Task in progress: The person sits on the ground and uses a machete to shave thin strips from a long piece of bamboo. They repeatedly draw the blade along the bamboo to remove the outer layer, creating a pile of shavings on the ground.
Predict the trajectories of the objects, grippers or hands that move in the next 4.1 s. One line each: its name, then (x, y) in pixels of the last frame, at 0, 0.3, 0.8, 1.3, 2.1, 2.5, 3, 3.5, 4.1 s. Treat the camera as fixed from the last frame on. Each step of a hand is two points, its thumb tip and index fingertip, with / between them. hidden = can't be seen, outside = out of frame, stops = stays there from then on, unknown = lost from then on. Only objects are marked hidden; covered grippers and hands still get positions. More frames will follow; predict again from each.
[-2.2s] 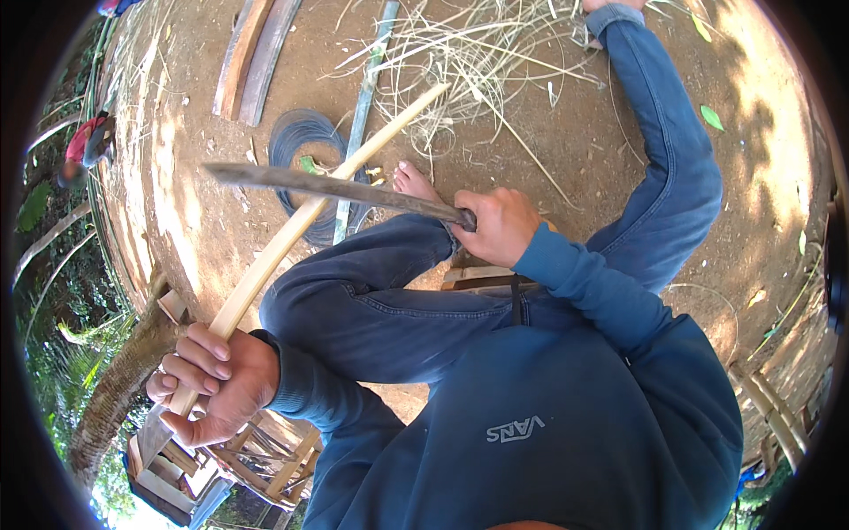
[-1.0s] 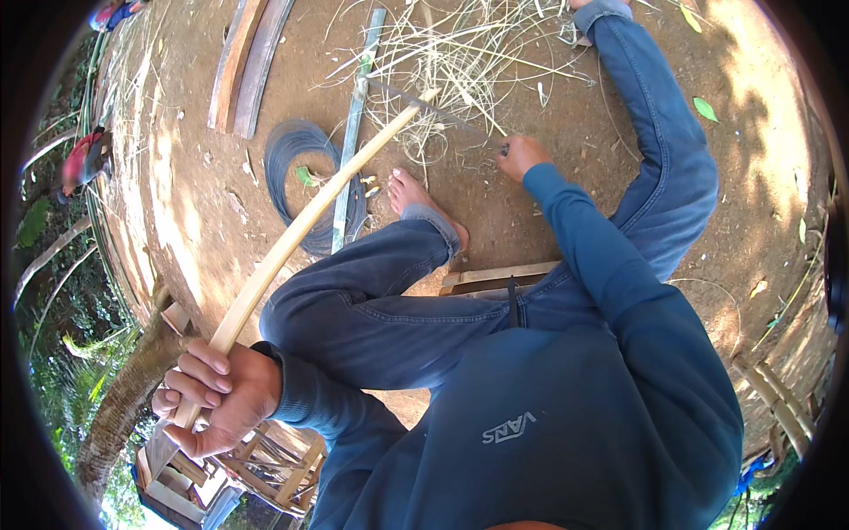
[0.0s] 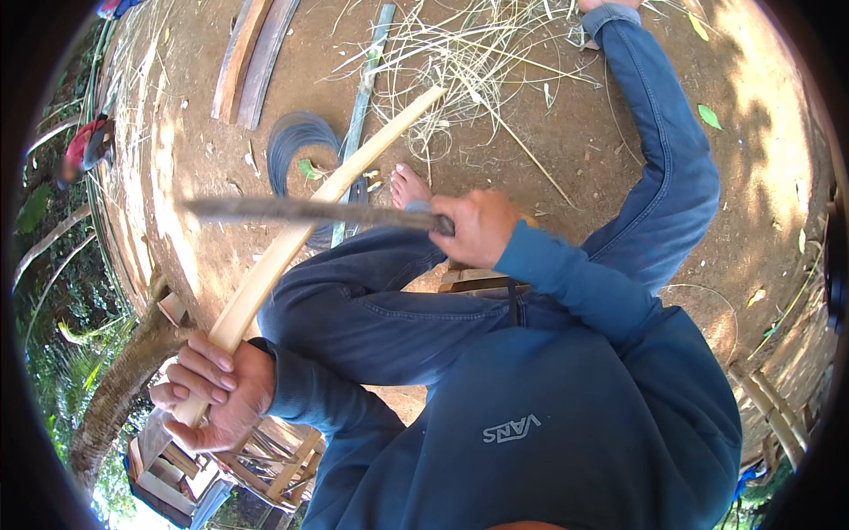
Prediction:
split bamboo strip: (295, 235) (304, 237) (305, 252) (317, 239) (328, 231) (321, 244) (325, 231) (322, 245) (325, 231)
machete with wooden handle: (325, 212) (322, 197) (306, 238) (322, 200) (354, 162) (327, 233) (339, 193) (331, 235) (342, 213)
left hand: (169, 430)/(183, 401) (182, 449)/(192, 415) (197, 458)/(203, 424) (194, 466)/(207, 432) (208, 480)/(219, 442) (203, 474)/(214, 437) (205, 475)/(216, 439) (207, 475)/(221, 440) (196, 463)/(216, 436)
right hand: (436, 233)/(445, 222) (437, 221)/(444, 212) (428, 234)/(434, 223) (435, 218)/(442, 208) (457, 206)/(469, 201) (452, 236)/(462, 227) (458, 223)/(467, 213) (460, 236)/(465, 227) (463, 228)/(473, 220)

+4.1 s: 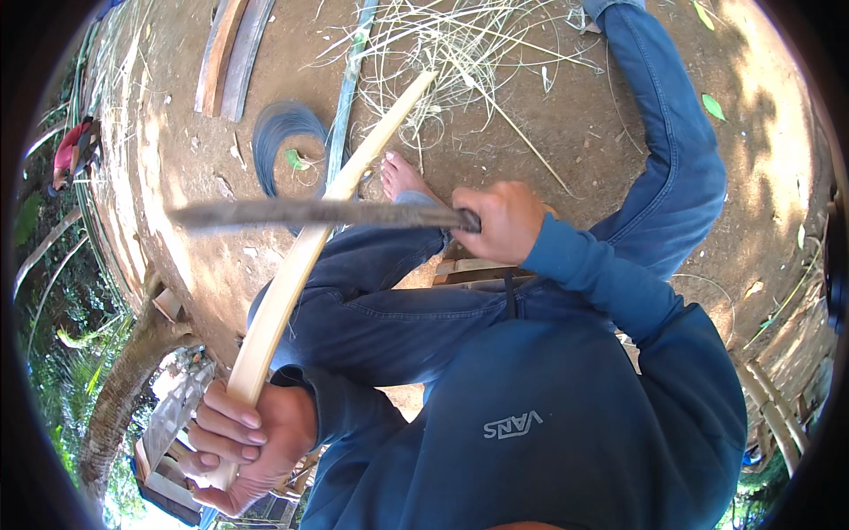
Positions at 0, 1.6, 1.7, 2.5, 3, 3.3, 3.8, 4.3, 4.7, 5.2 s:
split bamboo strip: (309, 242) (317, 239) (316, 239) (258, 209) (236, 153) (222, 138) (240, 173) (275, 231) (292, 234) (300, 211)
machete with wooden handle: (329, 213) (353, 198) (348, 206) (402, 120) (419, 89) (466, 98) (438, 118) (292, 201) (322, 174) (382, 122)
left hand: (204, 493)/(219, 466) (211, 501)/(225, 469) (212, 500)/(226, 468) (109, 408)/(135, 394) (43, 326)/(67, 318) unknown
right hand: (458, 226)/(469, 217) (479, 212)/(490, 207) (480, 210)/(491, 205) (479, 164)/(484, 159) (493, 138)/(497, 133) (507, 143)/(516, 139) (479, 162)/(492, 160) (418, 221)/(421, 205) (445, 188)/(451, 185) (468, 167)/(474, 164)

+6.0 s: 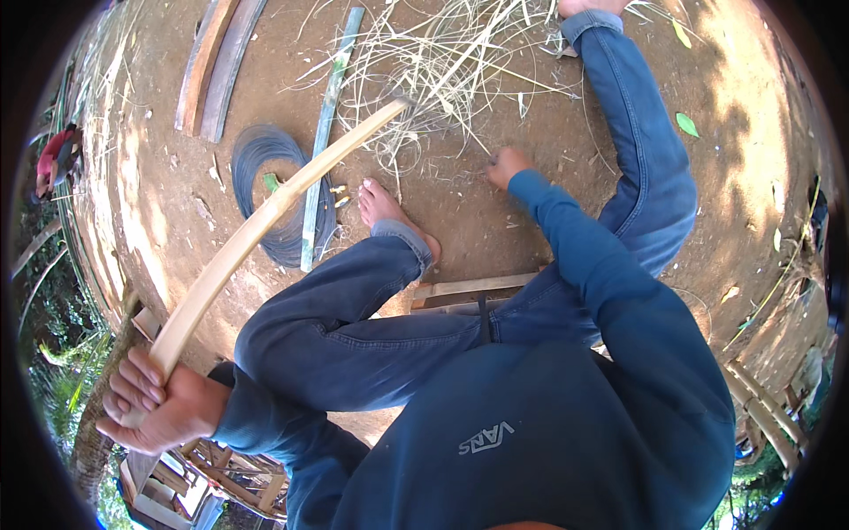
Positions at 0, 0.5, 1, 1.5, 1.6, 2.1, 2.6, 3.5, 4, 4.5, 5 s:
split bamboo strip: (259, 221) (242, 246) (240, 265) (249, 258) (250, 255) (240, 235) (234, 249) (242, 251) (257, 264) (255, 260) (259, 269)
machete with wooden handle: (448, 130) (308, 214) (300, 231) (356, 176) (346, 183) (452, 133) (324, 199) (456, 134) (362, 188) (454, 140) (337, 230)
left hand: (102, 418)/(128, 412) (129, 469)/(126, 411) (132, 468)/(129, 441) (136, 475)/(140, 451) (137, 475)/(142, 451) (111, 438)/(114, 409) (125, 448)/(117, 411) (131, 459)/(129, 427) (141, 464)/(157, 456) (136, 457)/(154, 450) (160, 476)/(177, 461)
right hand: (488, 169)/(496, 165) (413, 252)/(422, 242) (414, 260)/(425, 251) (446, 221)/(455, 217) (448, 224)/(457, 220) (491, 176)/(502, 173) (429, 237)/(433, 231) (500, 177)/(506, 173) (449, 241)/(456, 233) (497, 185)/(504, 180) (445, 262)/(452, 252)

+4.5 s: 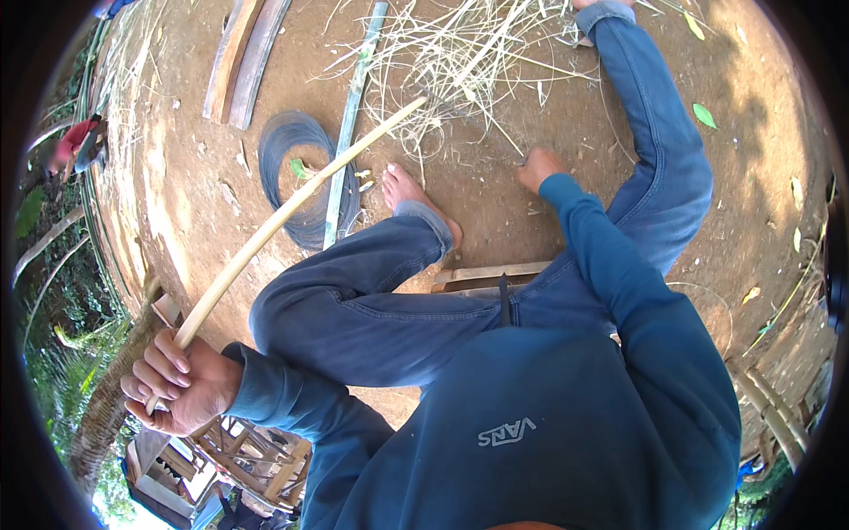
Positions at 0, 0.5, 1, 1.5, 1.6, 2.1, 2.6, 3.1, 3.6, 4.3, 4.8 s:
split bamboo strip: (276, 221) (278, 229) (291, 227) (287, 222) (280, 218) (283, 224) (271, 215) (256, 247) (272, 259) (280, 251) (282, 240)
machete with wooden handle: (475, 127) (358, 204) (389, 160) (477, 123) (473, 126) (403, 163) (472, 120) (347, 185) (322, 229) (341, 227) (410, 138)
left hand: (131, 405)/(151, 400) (151, 425)/(172, 414) (162, 445)/(183, 429) (148, 427)/(170, 418) (138, 415)/(157, 407) (145, 415)/(159, 407) (124, 399)/(139, 392) (149, 437)/(161, 411) (179, 456)/(189, 436) (178, 443)/(186, 429) (177, 436)/(182, 423)
right hand: (517, 171)/(525, 167) (463, 238)/(471, 229) (481, 213)/(491, 209) (520, 170)/(526, 167) (519, 171)/(526, 168) (485, 214)/(493, 211) (517, 164)/(526, 161) (453, 227)/(459, 217) (451, 243)/(460, 236) (459, 235)/(466, 226) (483, 175)/(488, 171)

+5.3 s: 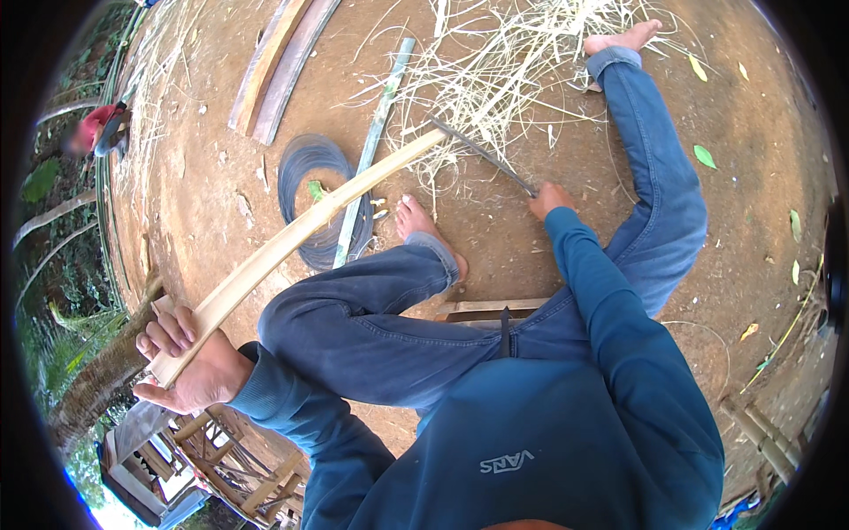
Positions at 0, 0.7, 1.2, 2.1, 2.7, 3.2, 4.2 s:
split bamboo strip: (299, 231) (181, 191) (456, 129) (261, 190) (240, 163) (259, 182) (297, 225)
machete with wooden handle: (484, 154) (501, 180) (501, 180) (494, 162) (508, 209) (450, 151) (396, 185)
right hand: (532, 201)/(541, 195) (452, 233)/(453, 218) (465, 173)/(457, 167) (525, 193)/(539, 167) (512, 230)/(518, 235) (488, 265)/(503, 261) (475, 242)/(484, 243)

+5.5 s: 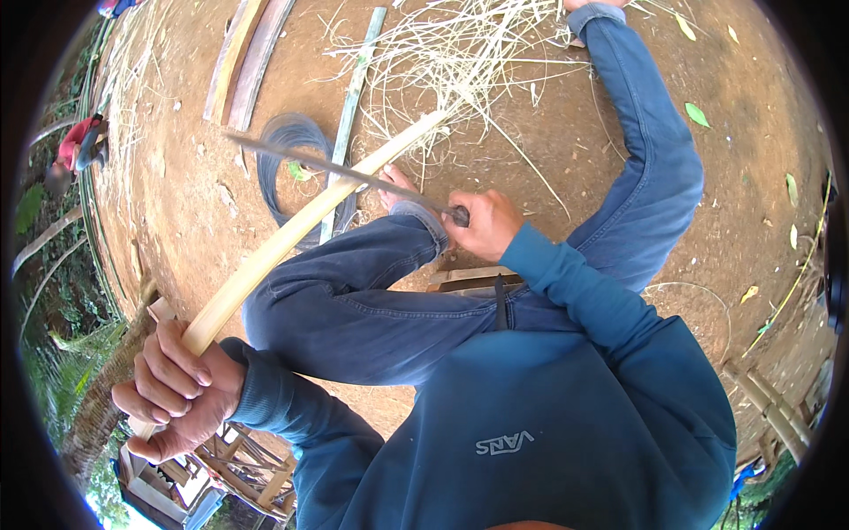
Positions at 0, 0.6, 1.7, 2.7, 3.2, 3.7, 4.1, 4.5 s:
split bamboo strip: (292, 231) (301, 211) (293, 203) (301, 197) (288, 204) (277, 205) (299, 220) (309, 230)
machete with wooden handle: (356, 175) (373, 157) (468, 128) (444, 130) (455, 135) (477, 139) (296, 237) (313, 214)
left hand: (136, 448)/(158, 416) (117, 433)/(146, 407) (104, 410)/(128, 384) (111, 418)/(130, 391) (109, 397)/(127, 374) (108, 392)/(123, 349) (122, 428)/(157, 406) (136, 436)/(177, 429)
right hand: (447, 224)/(453, 216) (467, 194)/(473, 191) (516, 172)/(521, 169) (494, 176)/(498, 173) (504, 178)/(506, 172) (507, 176)/(512, 170) (415, 238)/(417, 227) (424, 227)/(428, 216)

